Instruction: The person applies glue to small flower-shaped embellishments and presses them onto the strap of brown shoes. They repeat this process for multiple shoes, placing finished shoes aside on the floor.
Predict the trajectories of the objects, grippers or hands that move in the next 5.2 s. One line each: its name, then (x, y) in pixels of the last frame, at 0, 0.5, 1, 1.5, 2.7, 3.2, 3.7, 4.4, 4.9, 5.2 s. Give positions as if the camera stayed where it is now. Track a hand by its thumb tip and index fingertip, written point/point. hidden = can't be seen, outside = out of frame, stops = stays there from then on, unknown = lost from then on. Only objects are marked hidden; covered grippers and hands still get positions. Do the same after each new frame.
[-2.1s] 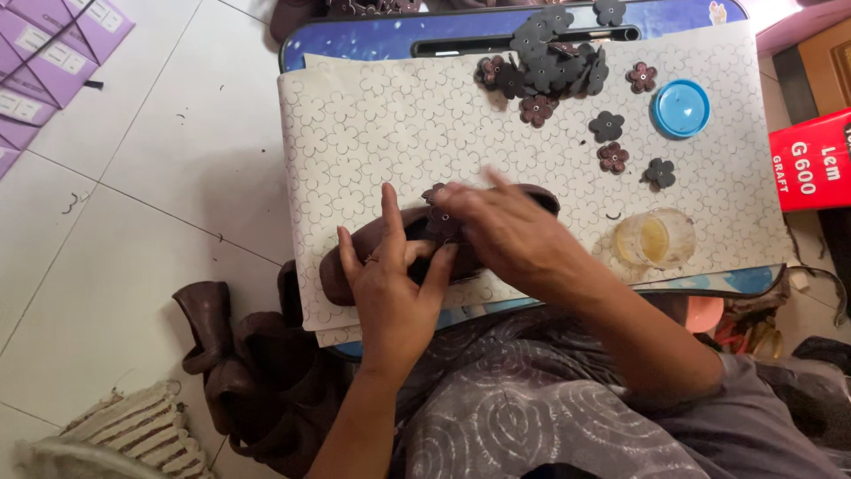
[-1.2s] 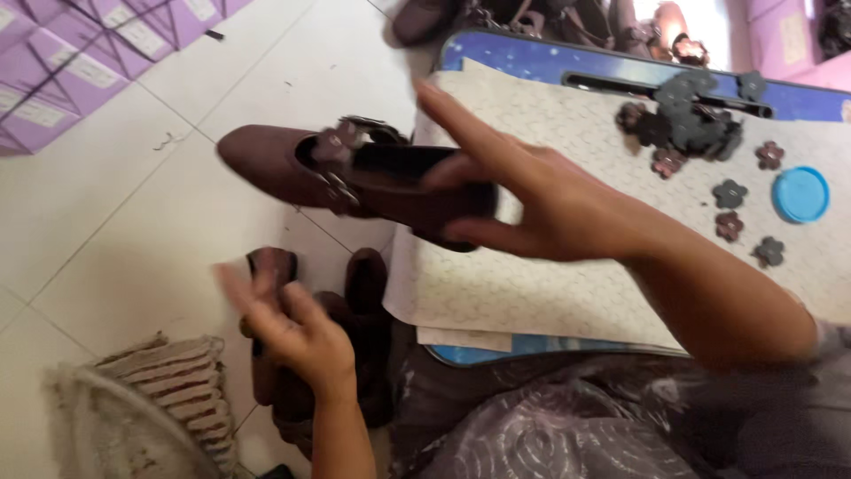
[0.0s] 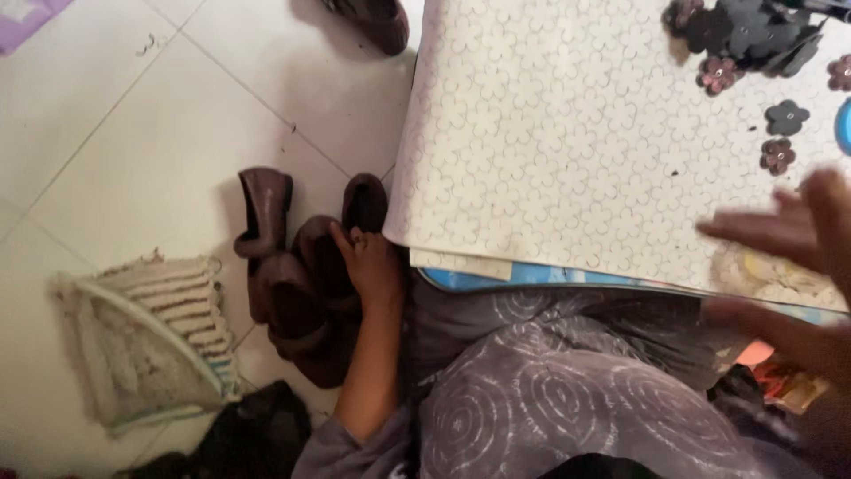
brown strap shoe: (295, 309) (295, 309) (300, 314) (261, 278) (551, 173) stops
small leather flower: (778, 156) (778, 156) (778, 156) (778, 156) (778, 156) (774, 172) (756, 168) (734, 295) (718, 339) (695, 352)
left hand: (380, 239)/(375, 242) (279, 302)/(269, 298) (379, 282)/(351, 286) (268, 251)/(251, 272) (727, 218)/(737, 199) (750, 206)/(771, 180) (731, 178)/(749, 174) (716, 279)/(711, 220) (695, 326)/(685, 247) (674, 331)/(662, 249)
right hand: (695, 316)/(756, 192) (648, 335)/(724, 294) (609, 345)/(643, 304) (592, 342)/(631, 313) (754, 296)/outside (737, 289)/(783, 255) (774, 319)/(809, 295) (815, 384)/(805, 360) (709, 360)/(715, 340) (683, 367)/(687, 354)

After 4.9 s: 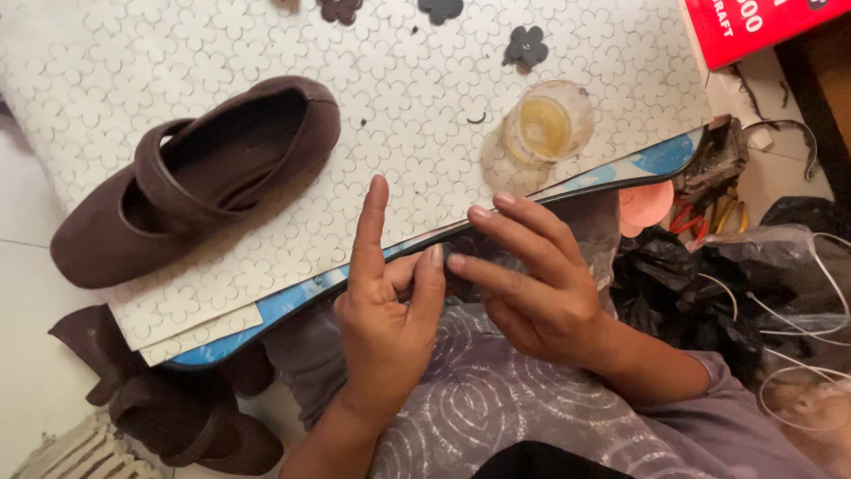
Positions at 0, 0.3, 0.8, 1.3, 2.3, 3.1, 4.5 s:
small leather flower: (448, 262) (435, 288) (430, 285) (439, 282) (420, 262) (438, 270) (379, 254)
left hand: (437, 256)/(367, 183) (424, 271)/(351, 197) (419, 271)/(338, 201) (421, 271)/(348, 201) (397, 259)/(327, 203) (418, 266)/(340, 205) (252, 207)/(210, 206)
right hand: (486, 277)/(460, 260) (470, 297)/(449, 288) (471, 295)/(448, 277) (468, 287)/(450, 278) (512, 177)/(551, 147) (480, 278)/(454, 259) (413, 252)/(402, 177)

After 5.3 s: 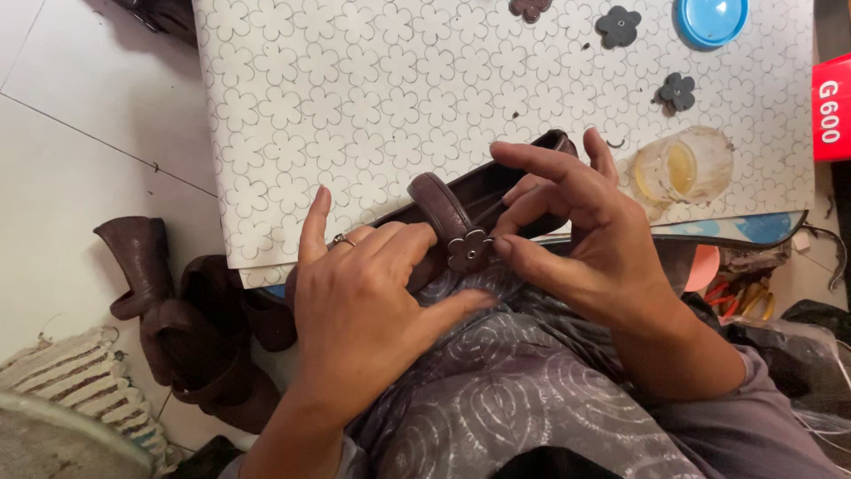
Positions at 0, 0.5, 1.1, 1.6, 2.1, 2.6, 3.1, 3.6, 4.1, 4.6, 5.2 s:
brown strap shoe: (432, 224) (435, 216) (438, 218) (455, 241) (430, 193) (424, 193) (419, 198) (422, 203) (465, 178) (391, 140) (414, 150)
small leather flower: (469, 251) (466, 244) (467, 249) (493, 288) (463, 237) (450, 242) (448, 249) (461, 249) (476, 248) (399, 93) (393, 102)
small leather flower: (617, 27) (617, 27) (617, 27) (617, 27) (617, 27) (617, 27) (617, 27) (617, 27) (617, 27) (617, 27) (621, 51)
left hand: (487, 298)/(435, 252) (470, 259)/(428, 264) (472, 260)/(435, 267) (476, 289)/(443, 300) (453, 252)/(429, 236) (434, 250)/(423, 237) (454, 260)/(426, 242) (436, 257)/(419, 252) (424, 223)/(435, 204) (359, 194)/(361, 139) (491, 222)/(477, 176)
right hand: (499, 247)/(501, 151) (496, 247)/(493, 156) (493, 251)/(494, 165) (534, 296)/(539, 217) (472, 245)/(493, 175) (460, 246)/(487, 156) (466, 245)/(468, 170) (460, 263)/(465, 164) (482, 272)/(504, 186) (690, 86)/outside (640, 53)/outside

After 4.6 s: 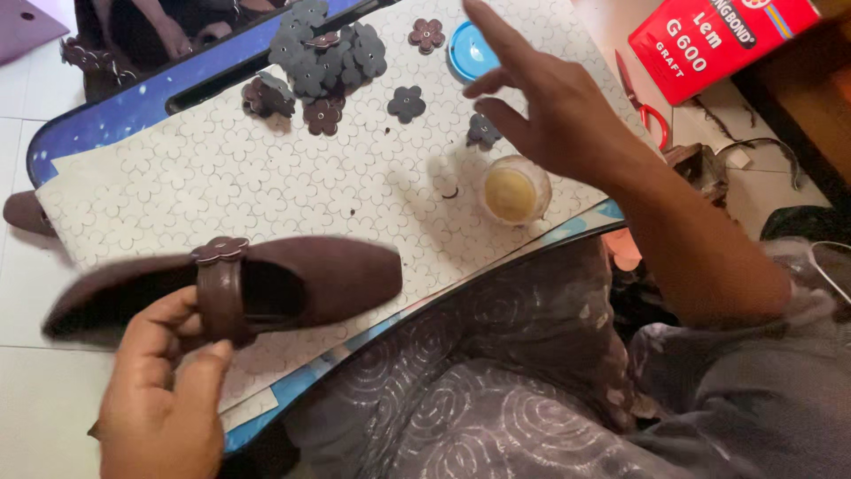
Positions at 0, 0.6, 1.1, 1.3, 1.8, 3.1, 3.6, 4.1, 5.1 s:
brown strap shoe: (223, 293) (251, 287) stops
small leather flower: (406, 104) (404, 119) (409, 283) (396, 279) (392, 280) (441, 317) (444, 323) stops
left hand: (219, 347)/(207, 298) (348, 316)/(319, 283) (403, 281)/(374, 259) (393, 282)/(375, 264) (395, 285)/(360, 256) (426, 326)/(377, 273) (420, 329)/(369, 278) (420, 332)/(369, 281) (417, 334)/(366, 284)
right hand: (480, 116)/(477, 10) (422, 113)/outside (510, 229)/(515, 181) (491, 248)/(507, 196) (498, 245)/(524, 203) (478, 333)/(455, 321) (477, 325)/(456, 321) (485, 325)/(463, 318) (479, 338)/(452, 325)

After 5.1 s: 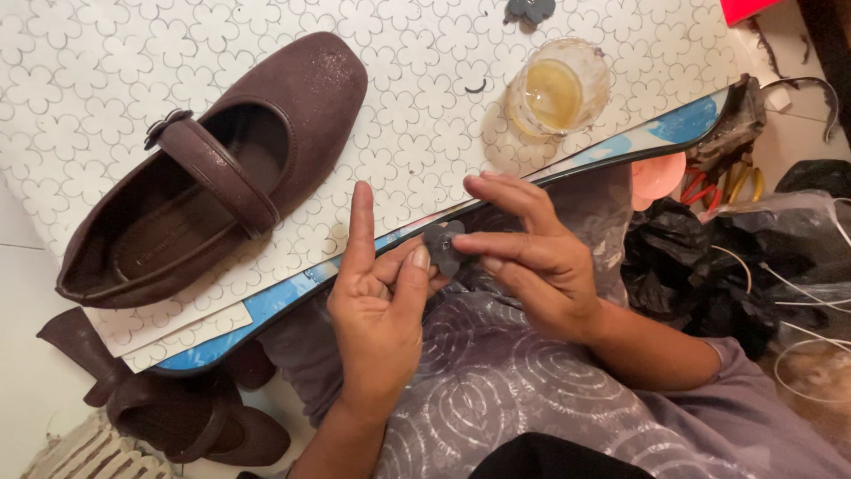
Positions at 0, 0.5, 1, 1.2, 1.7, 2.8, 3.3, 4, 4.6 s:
brown strap shoe: (213, 173) (213, 173) (213, 173) (213, 173) (213, 173) (204, 202) (197, 200) (220, 202) (259, 217)
small leather flower: (168, 126) (168, 126) (168, 126) (168, 126) (168, 126) (143, 182) (140, 182) (165, 177) (205, 188)
small leather flower: (444, 246) (434, 250) (412, 268) (410, 274) (343, 260) (258, 242) (261, 232) (275, 231) (324, 250)
left hand: (418, 253)/(359, 189) (405, 256)/(345, 194) (373, 278)/(322, 209) (370, 285)/(319, 216) (294, 276)/(261, 245) (304, 297)/(228, 254) (251, 252)/(231, 259) (263, 235)/(244, 253) (322, 255)/(288, 271)
right hand: (490, 264)/(462, 246) (481, 216)/(451, 202) (442, 250)/(458, 198) (428, 261)/(439, 220) (377, 248)/(362, 150) (279, 241)/(211, 109) (274, 236)/(208, 117) (294, 238)/(241, 128) (370, 237)/(319, 155)

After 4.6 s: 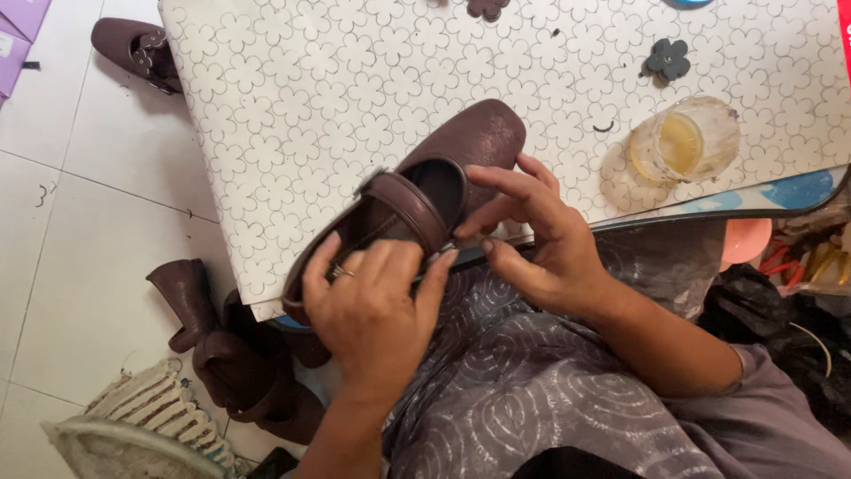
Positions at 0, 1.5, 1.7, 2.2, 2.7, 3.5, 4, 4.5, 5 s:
brown strap shoe: (404, 213) (373, 186) (385, 187) stops
small leather flower: (368, 181) (331, 158) (339, 158) stops
small leather flower: (445, 251) (408, 224) stops
small leather flower: hidden hidden hidden hidden hidden (550, 171) (559, 187) (578, 217) (585, 240)
bunch of leather flowers: hidden outside outside outside outside (516, 50) stops
left hand: (450, 255)/(416, 263) (438, 240)/(372, 237) (493, 154)/(447, 131) outside (583, 32)/outside (581, 181)/(544, 87) (552, 194)/(547, 153) (563, 216)/(561, 190) (575, 237)/(569, 197)
right hand: (492, 247)/(476, 170) (736, 239)/outside (760, 199)/outside (739, 221)/(850, 163) (748, 216)/outside (644, 198)/(675, 141) (695, 219)/(716, 179) (669, 265)/(667, 232) (632, 256)/(614, 237)

